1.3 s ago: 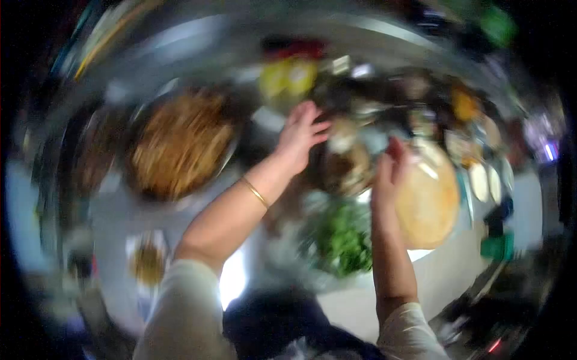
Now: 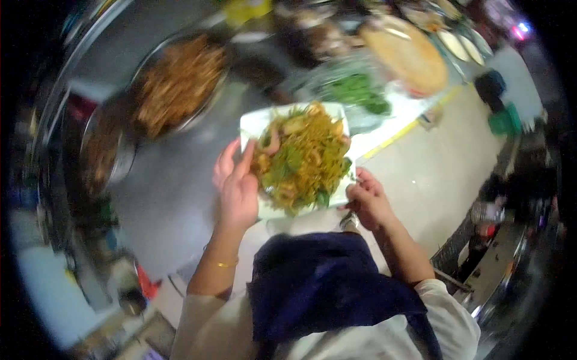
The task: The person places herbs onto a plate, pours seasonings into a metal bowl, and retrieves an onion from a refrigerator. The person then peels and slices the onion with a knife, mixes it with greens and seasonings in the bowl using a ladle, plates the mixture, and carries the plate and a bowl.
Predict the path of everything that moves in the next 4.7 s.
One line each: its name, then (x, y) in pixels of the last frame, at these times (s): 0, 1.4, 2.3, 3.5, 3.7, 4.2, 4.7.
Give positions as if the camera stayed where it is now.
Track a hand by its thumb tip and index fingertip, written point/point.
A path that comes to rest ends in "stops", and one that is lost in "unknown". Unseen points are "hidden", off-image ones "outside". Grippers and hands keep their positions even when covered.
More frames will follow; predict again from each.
square white plate of salad: (298, 159) (317, 141) (322, 115) (314, 95) (321, 99) (325, 100) (319, 101)
long-handled metal ladle: hidden hidden hidden (392, 46) (399, 47) (388, 48) (383, 35)
left hand: (249, 182)/(249, 155) (235, 148)/(265, 125) (259, 121)/(289, 96) (261, 96)/(290, 75) (268, 98)/(295, 79) (268, 97)/(300, 77) (261, 104)/(292, 82)
right hand: (347, 193)/(344, 180) (354, 14)/(355, 15) (365, 53)/(357, 43) (451, 70)/(432, 60) (459, 79)/(438, 64) (463, 78)/(438, 63) (422, 50)/(406, 44)

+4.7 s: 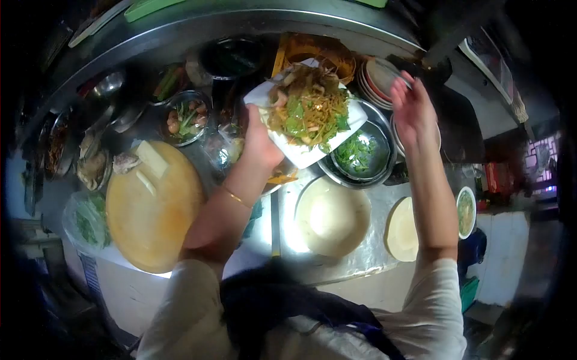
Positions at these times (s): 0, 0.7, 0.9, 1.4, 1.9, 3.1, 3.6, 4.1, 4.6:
square white plate of salad: (306, 112) (304, 257) (354, 296) (437, 318) (469, 274) (488, 218) stops
white bowl of soup with greens: (465, 212) (465, 212) (465, 212) (465, 212) (465, 212) (465, 223) (467, 232) (464, 230) (468, 236)
left hand: (251, 103)/(286, 91) (260, 234)/(292, 235) (327, 279)/(352, 280) (437, 302)/(443, 306) (466, 259)/(464, 265) (465, 244)/(459, 237) (466, 253)/(461, 245) (463, 251)/(457, 241) (468, 257)/(461, 245)
right hand: (415, 81)/(402, 76) outside outside (438, 334)/(437, 328) (475, 293)/(475, 288) (497, 231)/(495, 226) stops

